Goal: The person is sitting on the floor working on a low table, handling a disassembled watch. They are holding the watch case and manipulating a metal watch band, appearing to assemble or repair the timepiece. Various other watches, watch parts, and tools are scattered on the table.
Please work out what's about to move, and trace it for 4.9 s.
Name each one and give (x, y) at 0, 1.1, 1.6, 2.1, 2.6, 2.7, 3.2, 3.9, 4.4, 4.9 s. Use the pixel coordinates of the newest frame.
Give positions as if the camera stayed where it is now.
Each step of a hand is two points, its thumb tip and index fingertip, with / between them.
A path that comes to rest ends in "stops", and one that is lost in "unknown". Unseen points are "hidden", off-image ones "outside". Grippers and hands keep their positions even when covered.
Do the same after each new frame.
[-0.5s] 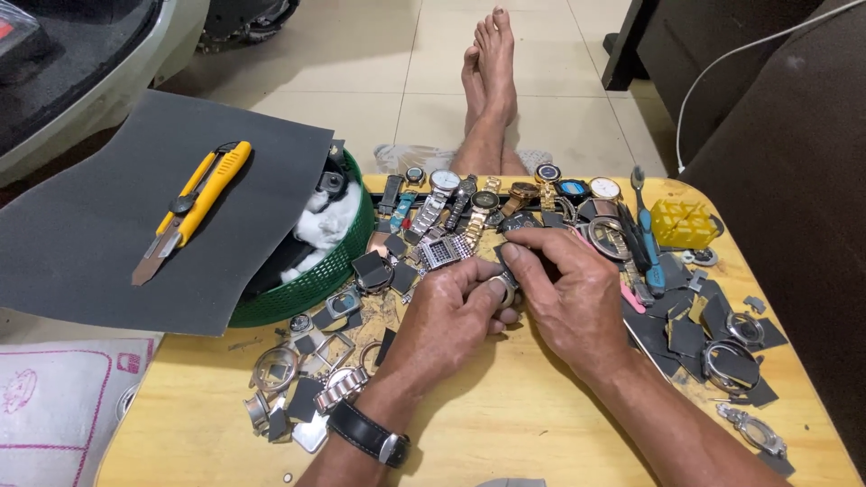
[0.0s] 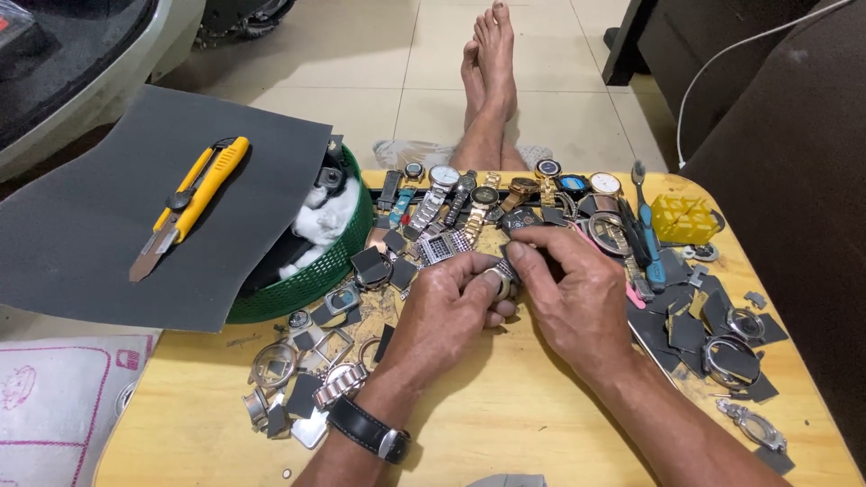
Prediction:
metal watch with link band: (499, 281) (493, 284) (488, 280) (489, 287) (488, 291) (495, 292) (495, 290) (486, 291) (482, 291) (481, 280)
small dark sandpaper piece: (507, 253) (508, 270) (500, 272) (498, 276) (499, 279) (504, 272) (507, 272) (496, 277) stops
left hand: (492, 278)/(506, 274) (489, 271)/(509, 281) (480, 262)/(501, 277) (487, 263)/(505, 279) (483, 267)/(503, 281) (488, 269)/(508, 287) (488, 269)/(508, 284) (479, 256)/(497, 276) (479, 254)/(497, 275) (475, 251)/(489, 269)
right hand: (516, 247)/(510, 238) (513, 243)/(523, 237) (508, 248)/(519, 244) (504, 249)/(516, 244) (503, 251)/(512, 247) (510, 243)/(517, 240) (517, 243)/(521, 241) (502, 253)/(512, 247) stops

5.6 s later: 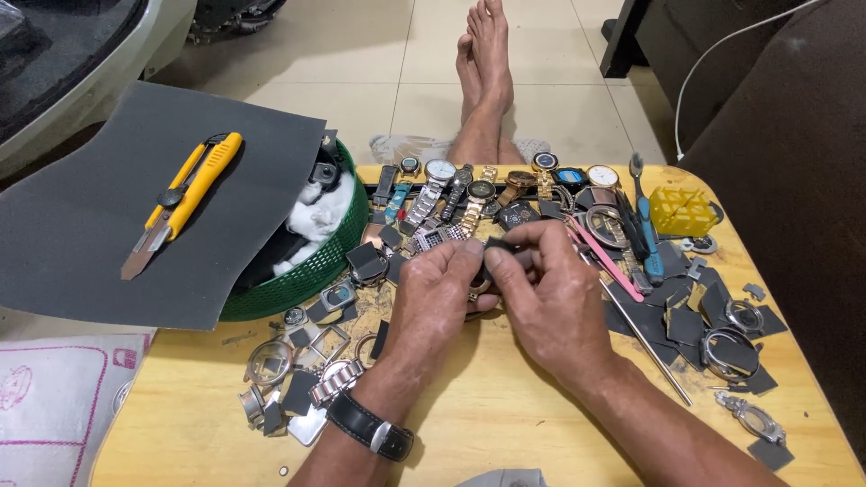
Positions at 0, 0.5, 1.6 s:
small dark sandpaper piece: (495, 249) (502, 246) (497, 270)

